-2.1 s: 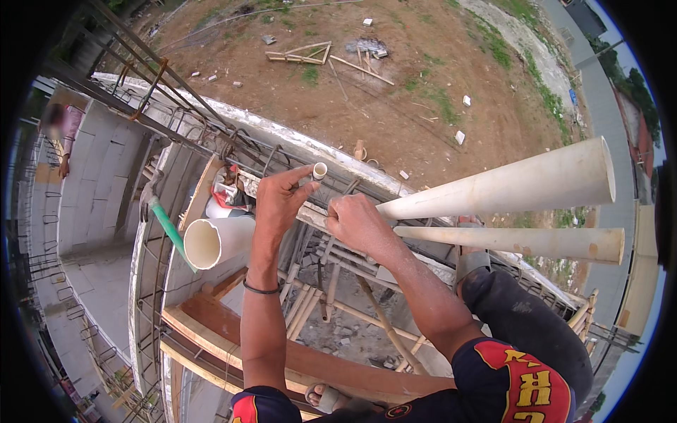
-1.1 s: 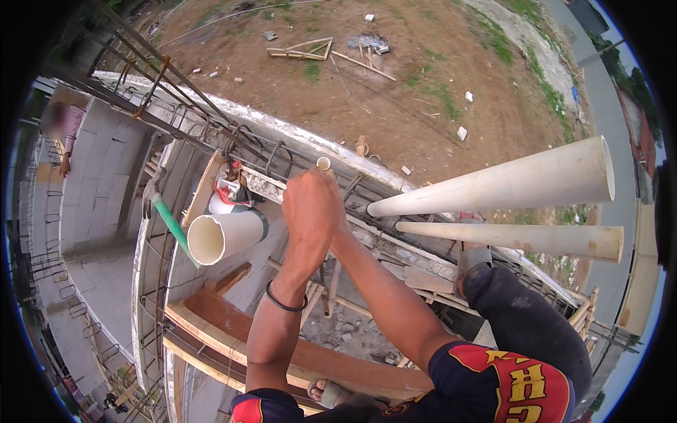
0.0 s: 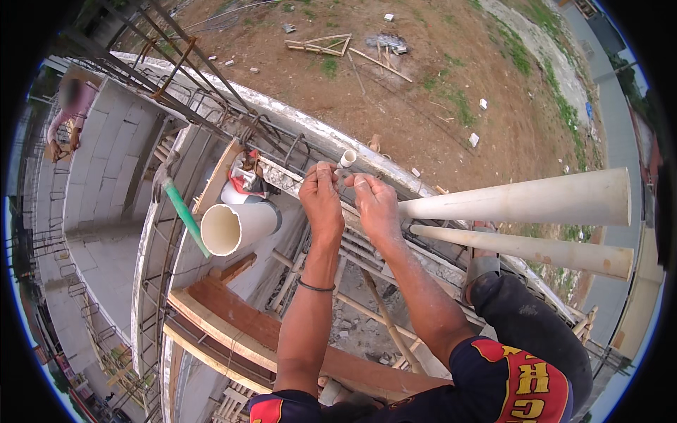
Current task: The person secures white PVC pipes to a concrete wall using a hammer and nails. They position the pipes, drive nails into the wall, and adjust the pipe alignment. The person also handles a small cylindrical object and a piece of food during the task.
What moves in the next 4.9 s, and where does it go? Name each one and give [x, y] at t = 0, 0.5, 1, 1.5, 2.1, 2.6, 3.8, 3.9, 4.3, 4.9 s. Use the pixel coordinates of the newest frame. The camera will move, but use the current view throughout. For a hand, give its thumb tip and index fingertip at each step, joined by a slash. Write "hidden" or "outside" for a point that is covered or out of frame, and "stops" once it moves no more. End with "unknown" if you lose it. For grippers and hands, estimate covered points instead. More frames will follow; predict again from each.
thin metal tie wire: [343, 176] [342, 175] [340, 174] [339, 173] [326, 188] [323, 192] hidden hidden hidden hidden
left hand: [322, 163]/[337, 167] [358, 172]/[350, 176] [315, 172]/[311, 165] [325, 176]/[324, 178] [316, 208]/[314, 208] [314, 205]/[321, 216] [215, 225]/[213, 223] [208, 205]/[208, 202] [242, 177]/[239, 163] [244, 176]/[239, 175]
right hand: [357, 177]/[350, 185] [315, 181]/[310, 181] [303, 198]/[305, 187] [355, 182]/[356, 170] [345, 188]/[345, 187] [345, 193]/[348, 191] [266, 161]/[268, 159] [260, 161]/[262, 160] [254, 160]/[256, 158] [252, 160]/[252, 152]

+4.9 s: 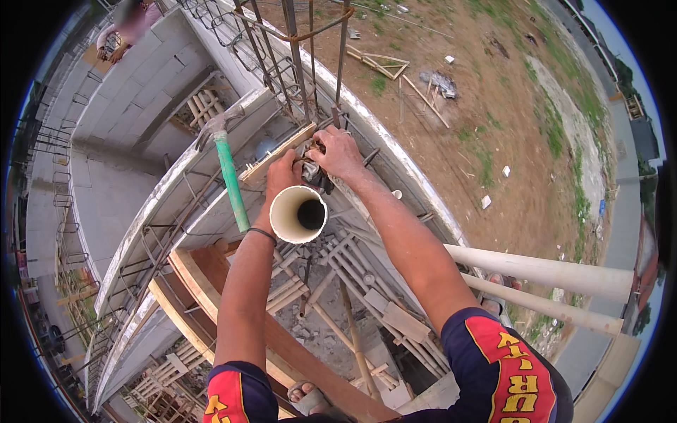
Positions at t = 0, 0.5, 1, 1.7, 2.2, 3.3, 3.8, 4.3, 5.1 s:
small brown paper scrap: hidden [312, 155] [320, 139] [389, 218] [387, 223] [396, 193] hidden hidden hidden
left hand: [300, 162]/[295, 160] [298, 163]/[305, 151] [298, 162]/[303, 150] [369, 233]/[369, 219] [376, 219]/[381, 217] [390, 187]/[392, 183] [238, 188]/[244, 176] [306, 166]/[308, 152] [305, 162]/[307, 157]
right hand: [316, 151]/[317, 143] [314, 155]/[318, 153] [333, 132]/[333, 130] [403, 221]/[402, 207] [391, 225]/[398, 211] [396, 194]/[396, 187] [313, 160]/[310, 154] [312, 161]/[316, 158] [333, 172]/[338, 175]

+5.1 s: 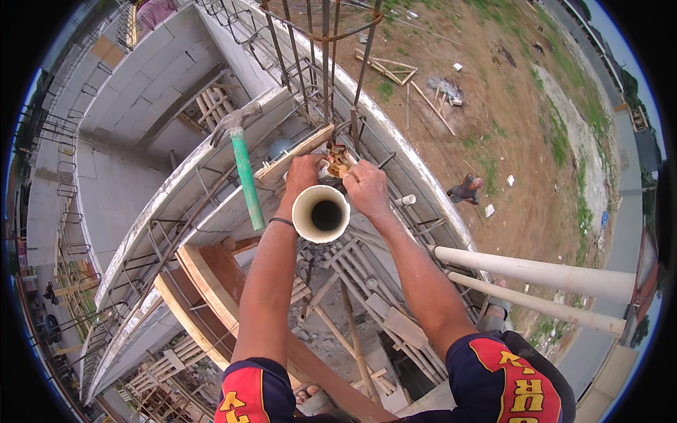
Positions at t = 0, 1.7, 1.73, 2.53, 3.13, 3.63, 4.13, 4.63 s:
crumpled brown paper wad: [338, 165] [417, 248] [417, 249] [417, 245] [411, 253] [412, 244] [407, 242] [398, 238]
left hand: [319, 163]/[321, 157] [397, 248]/[399, 242] [397, 247]/[398, 242] [389, 249]/[395, 239] [383, 243]/[392, 237] [401, 245]/[401, 240] [406, 247]/[403, 238] [388, 240]/[390, 234]
right hand: [349, 174]/[354, 177] [409, 257]/[408, 238] [407, 256]/[406, 238] [410, 253]/[413, 246] [411, 248]/[411, 243] [412, 245]/[409, 239] [421, 240]/[413, 237] [402, 257]/[407, 240]

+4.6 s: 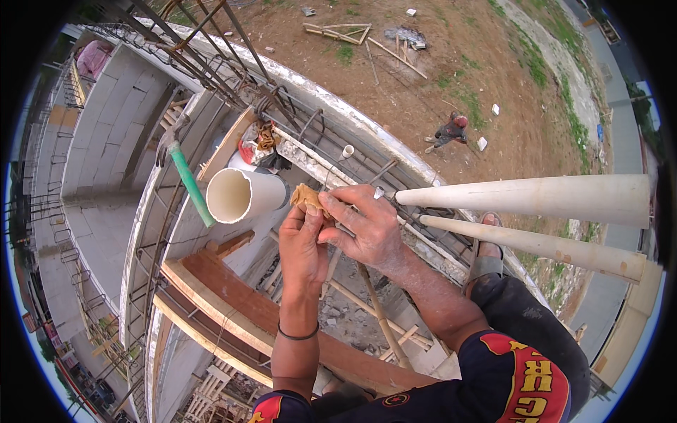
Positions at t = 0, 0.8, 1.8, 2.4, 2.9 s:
crumpled brown paper wad: [308, 198] [343, 189] [334, 194] [337, 190] [350, 203]
left hand: [313, 202]/[319, 195] [319, 207]/[322, 196] [317, 203]/[316, 193] [334, 208]/[327, 192] [344, 212]/[342, 198]
right hand: [330, 216]/[324, 197] [357, 192]/[354, 176] [352, 194]/[345, 183] [343, 204]/[344, 197] [351, 202]/[356, 182]

